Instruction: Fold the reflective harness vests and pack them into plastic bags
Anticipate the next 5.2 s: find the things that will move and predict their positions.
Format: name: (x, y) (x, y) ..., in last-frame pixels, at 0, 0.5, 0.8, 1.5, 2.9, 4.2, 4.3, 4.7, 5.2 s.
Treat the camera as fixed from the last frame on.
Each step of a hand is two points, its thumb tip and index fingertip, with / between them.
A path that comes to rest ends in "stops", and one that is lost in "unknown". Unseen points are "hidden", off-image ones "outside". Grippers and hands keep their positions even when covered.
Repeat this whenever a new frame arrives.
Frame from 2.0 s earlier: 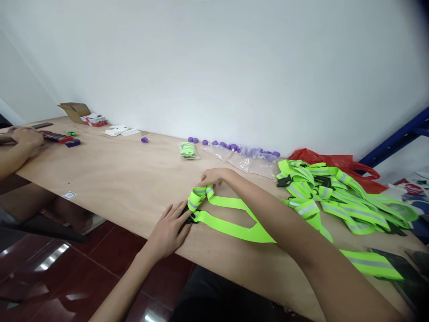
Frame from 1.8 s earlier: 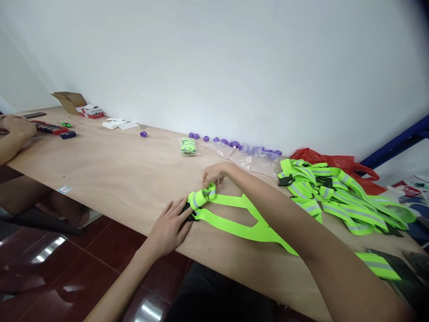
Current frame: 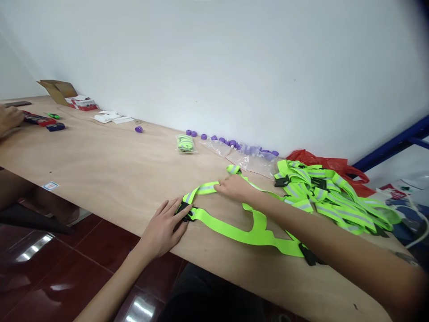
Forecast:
neon green reflective harness vest: (258, 216) (257, 214) (257, 214) (254, 209) (255, 205) (254, 199) (256, 198) (256, 201) (253, 193)
right hand: (225, 188)/(220, 192) (240, 182)/(236, 176) (244, 183)/(243, 183) (236, 162)/(234, 164) (244, 162)/(239, 158) (249, 161)/(251, 160) (251, 165)/(252, 164) (255, 172)/(251, 170) (256, 155)/(258, 157)

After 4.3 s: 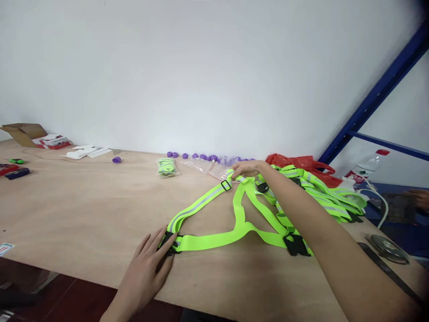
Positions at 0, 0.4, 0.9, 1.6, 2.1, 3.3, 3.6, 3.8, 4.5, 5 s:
neon green reflective harness vest: (239, 211) (240, 214) (236, 206) (236, 208) (236, 209) (239, 213) (238, 215) (238, 217) (231, 216) (226, 213)
left hand: (168, 254)/(178, 233) (169, 253)/(178, 232) (169, 253)/(178, 232) (223, 188)/(222, 179) (234, 182)/(231, 188) (219, 178)/(216, 174) (214, 185)/(211, 182) (216, 181)/(212, 182) (200, 174)/(193, 170) (186, 175)/(179, 176)
right hand: (230, 177)/(231, 176) (234, 185)/(231, 183) (233, 167)/(236, 169) (231, 171)/(233, 174) (236, 170)/(239, 173) (239, 189)/(241, 187) (238, 189)/(240, 188) (238, 189)/(240, 186) (253, 196)/(253, 196) (255, 198)/(254, 194)

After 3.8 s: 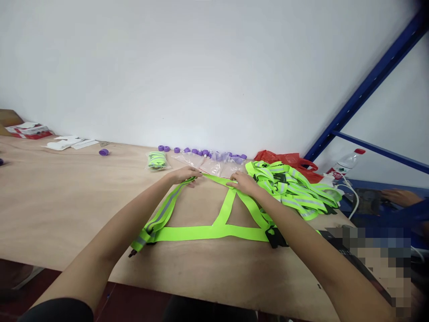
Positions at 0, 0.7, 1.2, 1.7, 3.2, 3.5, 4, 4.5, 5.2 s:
neon green reflective harness vest: (226, 209) (220, 209) (215, 206) stops
left hand: (205, 175)/(202, 176) (190, 168)/(183, 164) (176, 169)/(169, 169) (186, 176)/(182, 169) (196, 171)/(190, 170) (199, 185)/(198, 182) (194, 177)/(197, 175) (183, 168)/(183, 168) (181, 167)/(174, 169)
right hand: (227, 183)/(230, 180) (241, 190)/(241, 190) (243, 192)/(242, 188) (236, 189)/(240, 184) (229, 196)/(236, 194) stops

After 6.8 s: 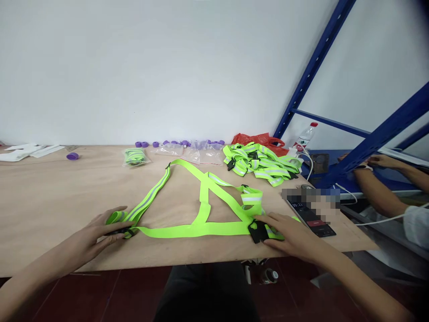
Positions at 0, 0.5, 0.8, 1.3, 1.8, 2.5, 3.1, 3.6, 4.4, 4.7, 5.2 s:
right hand: (266, 239)/(254, 219) (261, 232)/(253, 215) (250, 231)/(242, 214) (251, 227)/(247, 213) (235, 232)/(232, 218) (233, 235)/(230, 224) (232, 231)/(229, 224) (236, 192)/(233, 190) (216, 171)/(218, 165) (217, 209)/(221, 205) (219, 213)/(212, 206)

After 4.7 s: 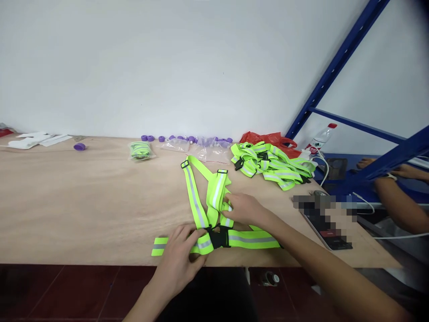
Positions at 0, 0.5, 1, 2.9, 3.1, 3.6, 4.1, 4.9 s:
left hand: (199, 251)/(209, 233) (201, 251)/(209, 234) (201, 251)/(209, 235) (199, 252)/(207, 237) (199, 252)/(207, 237) (201, 252)/(208, 237) (223, 177)/(218, 172) (213, 163)/(213, 161)
right hand: (223, 211)/(227, 207) (226, 215)/(218, 207) (220, 207)/(216, 200) (236, 159)/(233, 158) (228, 169)/(225, 165) (219, 177)/(222, 175) unknown

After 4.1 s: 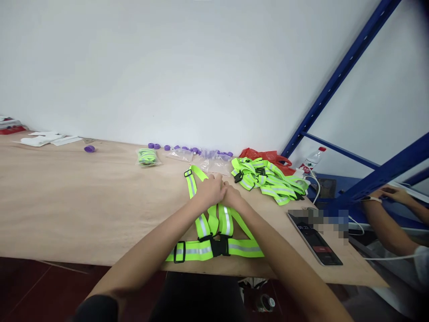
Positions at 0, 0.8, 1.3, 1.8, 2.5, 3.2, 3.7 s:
neon green reflective harness vest: (214, 216) (212, 213) (215, 212) (215, 211) (215, 208) (217, 209) (218, 206)
left hand: (225, 187)/(220, 182) (215, 173)/(215, 171) (219, 165)/(218, 164) (223, 184)/(225, 181) (222, 183)/(224, 178) (226, 180)/(224, 179) (232, 189)/(225, 189)

